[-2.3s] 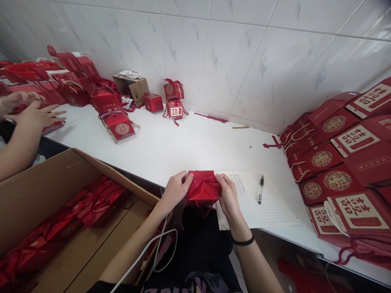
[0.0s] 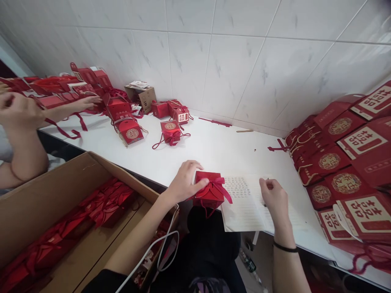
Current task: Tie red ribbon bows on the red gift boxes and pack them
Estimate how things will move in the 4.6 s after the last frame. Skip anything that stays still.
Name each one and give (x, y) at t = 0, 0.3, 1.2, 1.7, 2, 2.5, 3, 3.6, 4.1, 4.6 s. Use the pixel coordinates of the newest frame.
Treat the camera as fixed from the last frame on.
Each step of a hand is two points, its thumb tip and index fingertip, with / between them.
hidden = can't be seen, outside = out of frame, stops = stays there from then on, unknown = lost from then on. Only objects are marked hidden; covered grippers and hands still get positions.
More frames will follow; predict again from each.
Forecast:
red gift box with ribbon bow: (209, 189) (214, 192) (88, 243) (99, 239) (91, 232) hidden hidden hidden hidden hidden
pen with black cap: (267, 189) (267, 189) hidden hidden hidden (270, 191) (281, 197) (276, 201) (274, 196) (274, 196)
left hand: (206, 180)/(203, 170) (216, 205)/(220, 178) (79, 238)/(76, 230) (96, 251)/(89, 233) (88, 242)/(82, 228) (125, 189)/(127, 182) (233, 197)/(231, 176) (228, 196)/(228, 175) (224, 195)/(227, 176) unknown
right hand: (258, 179)/(260, 185) (263, 191)/(269, 190) unknown

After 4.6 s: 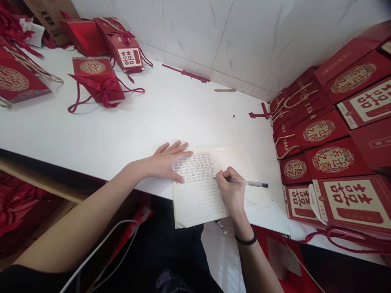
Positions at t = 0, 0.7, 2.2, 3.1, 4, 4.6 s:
red gift box with gold emblem and ribbon: (98, 80) (98, 80) (88, 77) (139, 163) (143, 171) (145, 176)
pen with black cap: (244, 182) (243, 183) (227, 181) (187, 166) (182, 182) (183, 197)
right hand: (221, 173)/(231, 183) (221, 174)/(231, 184) (218, 166)/(212, 177) (160, 147)/(166, 133) (160, 162)/(170, 159) (158, 172)/(168, 169)

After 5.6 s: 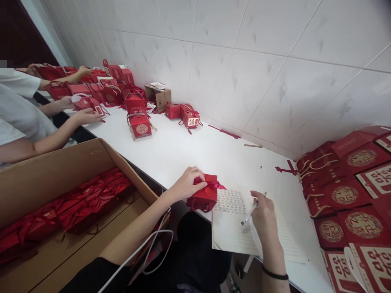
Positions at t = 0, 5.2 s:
red gift box with gold emblem and ribbon: (203, 192) (207, 179)

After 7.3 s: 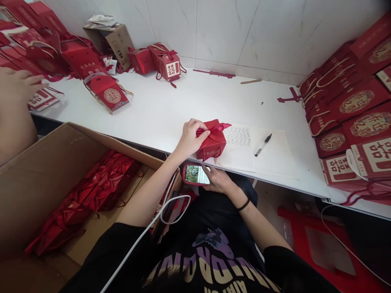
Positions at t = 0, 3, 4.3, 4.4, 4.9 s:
red gift box with gold emblem and ribbon: (210, 139) (209, 141) (210, 148) stops
left hand: (208, 132)/(207, 133) (205, 134)/(206, 135) (211, 137)/(210, 142) stops
right hand: (205, 186)/(200, 163) (184, 182)/(181, 180) (225, 146)/(230, 157) (226, 147)/(230, 158) (260, 142)/(260, 155)

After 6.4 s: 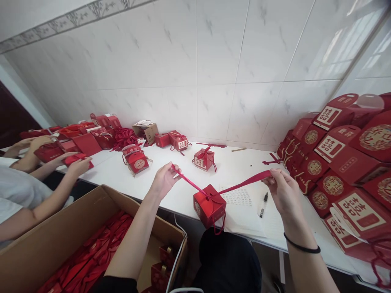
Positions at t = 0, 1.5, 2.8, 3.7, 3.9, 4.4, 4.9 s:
red gift box with gold emblem and ribbon: (210, 206) (198, 193) (198, 193) (199, 192) (199, 194) (203, 193) (203, 194)
left hand: (173, 162)/(172, 168) (179, 128)/(182, 128) (163, 179)/(164, 178) (168, 176)/(169, 173) (185, 175)/(187, 176) (200, 185)/(199, 186) (198, 184)/(200, 185)
right hand: (269, 168)/(273, 180) (218, 108)/(219, 113) (238, 172)/(239, 172) (200, 181)/(198, 184) (201, 184)/(201, 188) (204, 183)/(204, 185) (203, 184)/(203, 186)

